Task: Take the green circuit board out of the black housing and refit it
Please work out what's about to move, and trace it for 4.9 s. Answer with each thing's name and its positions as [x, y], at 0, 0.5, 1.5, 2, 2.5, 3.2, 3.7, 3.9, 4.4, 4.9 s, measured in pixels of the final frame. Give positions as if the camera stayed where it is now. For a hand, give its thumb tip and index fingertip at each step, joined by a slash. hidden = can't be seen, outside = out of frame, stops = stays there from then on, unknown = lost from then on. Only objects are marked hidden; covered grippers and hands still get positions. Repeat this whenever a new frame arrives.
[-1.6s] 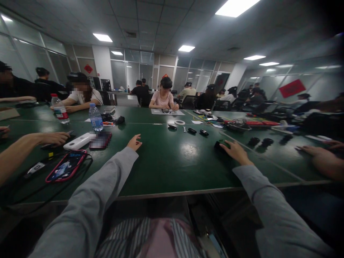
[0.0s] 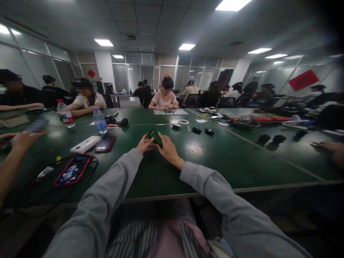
green circuit board: [154, 136] [151, 144] [150, 143] [152, 143] [152, 143] hidden hidden hidden [147, 140] [146, 139]
black housing: [153, 140] [153, 146] [152, 147] [153, 147] [155, 147] [157, 140] [154, 142] [154, 141] [160, 140] [159, 139]
left hand: [153, 138]/[150, 134] [150, 138]/[148, 135] [152, 138]/[150, 136] [150, 137]/[149, 136] [151, 137]/[150, 135] [155, 138]/[156, 138] [154, 138]/[154, 139] [152, 137]/[152, 138] [143, 133]/[149, 136] unknown
right hand: [159, 144]/[160, 132] [160, 138]/[168, 127] [154, 146]/[153, 142] [154, 147]/[154, 143] [155, 145]/[155, 142] [154, 147]/[160, 137] [153, 149]/[156, 138] [154, 147]/[157, 137] [164, 137]/[163, 138] [163, 138]/[159, 140]

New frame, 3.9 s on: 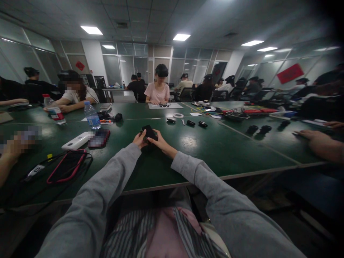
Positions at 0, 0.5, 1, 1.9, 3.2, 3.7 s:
green circuit board: hidden [143, 134] [141, 132] [137, 129] [153, 126] [174, 126]
black housing: [149, 134] [155, 133] [154, 132] [151, 143] stops
left hand: [147, 130]/[148, 132] [138, 126]/[144, 129] unknown
right hand: [150, 139]/[152, 130] [159, 130]/[158, 131] [158, 130]/[154, 133] [154, 138]/[151, 137] [150, 129]/[152, 122] [172, 130]/[177, 121]

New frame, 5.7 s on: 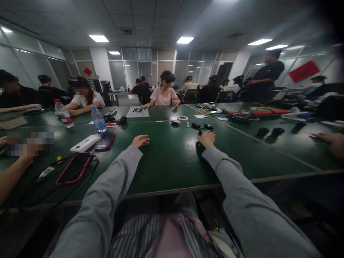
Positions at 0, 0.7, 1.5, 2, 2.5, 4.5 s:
green circuit board: [200, 139] [143, 138] [146, 139] [149, 140] [149, 142] hidden
black housing: [196, 145] [142, 143] [148, 143] [150, 144] [150, 145] [149, 139]
left hand: [147, 140]/[147, 137] [142, 133]/[140, 130] [144, 134]/[143, 129] stops

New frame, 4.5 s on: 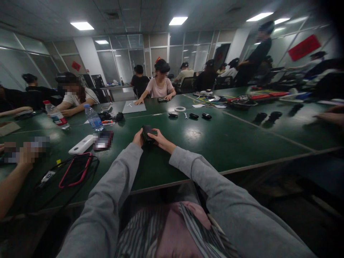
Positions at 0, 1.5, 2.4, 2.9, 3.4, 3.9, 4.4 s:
green circuit board: hidden [141, 134] [140, 135] [140, 130] [146, 125] [154, 125] [152, 127]
black housing: [148, 134] [156, 128] [156, 137] stops
right hand: [149, 133]/[152, 129] [159, 126]/[156, 129] [158, 130]/[158, 134] [151, 131]/[149, 125] [149, 132]/[150, 122] [152, 128]/[156, 120] [152, 134]/[152, 122]

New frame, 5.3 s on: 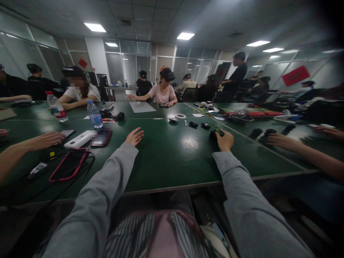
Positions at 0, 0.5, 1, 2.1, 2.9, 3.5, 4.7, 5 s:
green circuit board: [218, 132] [219, 135] [214, 134] [146, 139] [150, 135] hidden [143, 137] [142, 137]
black housing: [214, 137] [214, 138] [213, 138] [148, 141] [153, 139] [149, 138] [158, 134] [156, 135]
left hand: [138, 130]/[140, 128] [138, 130]/[140, 128] [136, 129]/[140, 129] [144, 131]/[144, 129] [146, 130]/[151, 131] [144, 130]/[152, 133] [138, 127]/[147, 132] [138, 127]/[147, 131]
right hand: [217, 133]/[222, 130] [217, 133]/[221, 132] [212, 137]/[218, 133] [172, 121]/[186, 113] [155, 133]/[156, 132] [150, 138]/[150, 132] [158, 132]/[158, 132] [157, 134]/[156, 133]

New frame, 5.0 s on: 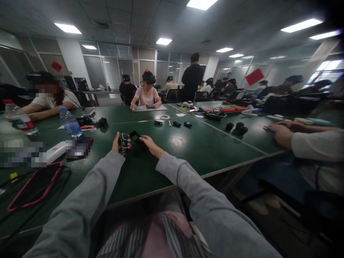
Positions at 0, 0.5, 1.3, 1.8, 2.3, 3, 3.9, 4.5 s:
green circuit board: [124, 143] [123, 142] [126, 136] [134, 129] [142, 129] [135, 133] [135, 137] [196, 130]
black housing: [138, 139] [136, 141] [135, 142] [135, 142] [135, 142] [133, 143] [132, 144] [192, 136]
left hand: [118, 133]/[128, 136] [117, 132]/[128, 135] [118, 127]/[126, 129] [126, 128]/[131, 128] [127, 130]/[131, 129] [131, 141]/[128, 138] [131, 141]/[129, 137] [128, 142]/[128, 138]
right hand: [140, 138]/[139, 137] [139, 140]/[139, 139] [130, 141]/[132, 128] [137, 134]/[137, 126] [140, 133]/[145, 127] [135, 138]/[138, 129] [137, 143]/[136, 133] [194, 131]/[198, 126]

